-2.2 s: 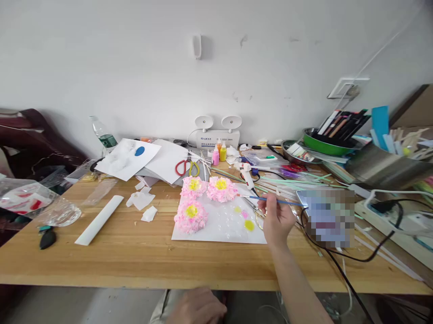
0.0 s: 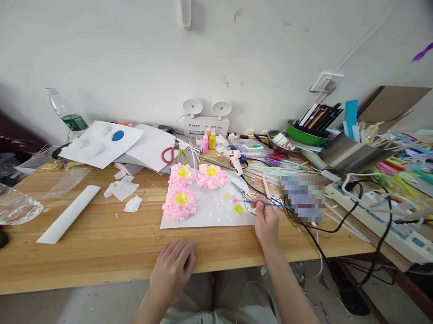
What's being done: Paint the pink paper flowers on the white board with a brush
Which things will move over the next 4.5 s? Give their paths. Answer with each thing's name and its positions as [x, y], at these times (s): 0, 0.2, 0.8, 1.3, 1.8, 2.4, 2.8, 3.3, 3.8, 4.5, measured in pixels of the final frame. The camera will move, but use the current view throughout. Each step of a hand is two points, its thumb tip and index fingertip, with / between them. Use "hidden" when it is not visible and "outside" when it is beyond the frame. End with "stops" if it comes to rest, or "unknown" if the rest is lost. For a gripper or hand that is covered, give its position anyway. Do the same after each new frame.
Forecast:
thin blue paintbrush: [265, 203] [266, 204] [253, 191] [206, 177] [205, 181] [205, 185] [202, 186] [207, 182] stops
right hand: [259, 203]/[252, 202] [260, 202]/[253, 203] [246, 188]/[240, 188] [204, 179]/[201, 181] [205, 182]/[199, 183] [203, 185]/[197, 186] [202, 187]/[195, 188] [206, 184]/[199, 184] stops

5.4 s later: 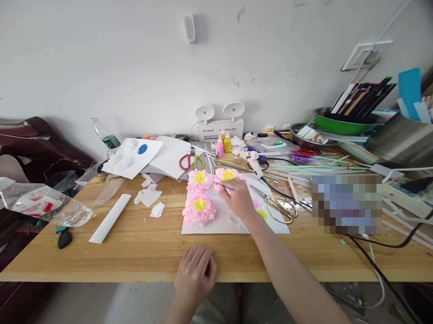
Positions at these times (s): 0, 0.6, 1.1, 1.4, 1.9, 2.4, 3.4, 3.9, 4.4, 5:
thin blue paintbrush: [224, 186] [228, 183] [294, 197] [298, 213] [292, 212] [294, 211] [224, 168] [210, 164] [212, 165] [253, 166]
right hand: [223, 186]/[217, 186] [225, 183]/[220, 183] [287, 194]/[278, 193] [290, 209]/[280, 211] [282, 208]/[277, 208] [284, 206]/[276, 209] [215, 167]/[212, 171] [202, 165]/[200, 170] [203, 166]/[200, 170] [247, 162]/[244, 166]

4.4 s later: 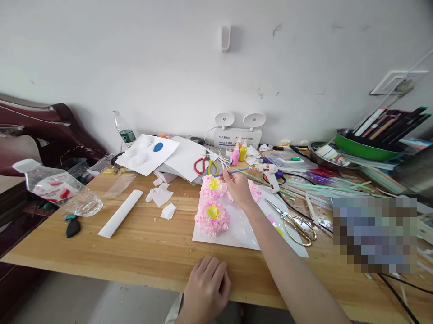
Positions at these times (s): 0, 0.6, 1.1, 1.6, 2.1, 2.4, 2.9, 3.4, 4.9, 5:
thin blue paintbrush: [233, 172] [277, 179] [261, 179] [261, 179] [261, 178] [257, 179] [258, 181] [262, 179] [254, 186] [252, 186]
right hand: [224, 172]/[219, 175] [272, 174]/[266, 177] [257, 177]/[250, 180] [256, 176]/[248, 182] [255, 176]/[247, 178] [255, 177]/[247, 180] [254, 180]/[247, 179] [258, 177]/[251, 178] [250, 183]/[245, 184] [249, 184]/[244, 184]

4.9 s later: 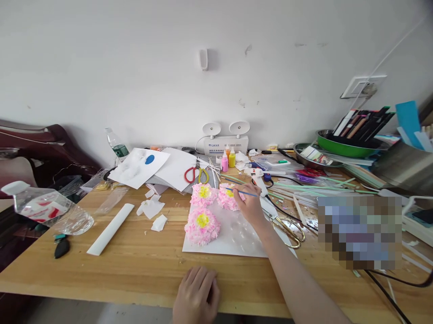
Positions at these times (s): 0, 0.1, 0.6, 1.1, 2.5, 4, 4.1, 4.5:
thin blue paintbrush: [240, 192] [238, 192] [238, 194] [242, 190] [245, 186] [241, 176] stops
right hand: [236, 189]/[232, 190] [234, 190]/[231, 191] [233, 191]/[230, 193] [237, 188]/[234, 190] [239, 186]/[235, 185] [237, 175]/[236, 178] stops

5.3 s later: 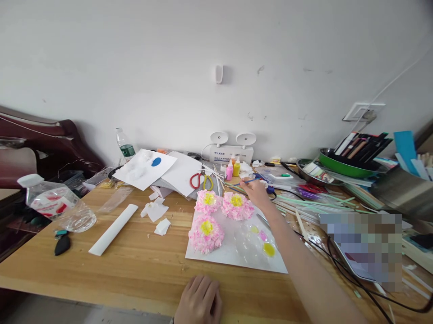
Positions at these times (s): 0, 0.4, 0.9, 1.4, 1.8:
thin blue paintbrush: [246, 183] [247, 185] [253, 184] [277, 202] [275, 207]
right hand: [242, 182]/[240, 186] [243, 183]/[241, 188] [247, 181]/[244, 185] [267, 199]/[262, 199] [269, 204]/[264, 205]

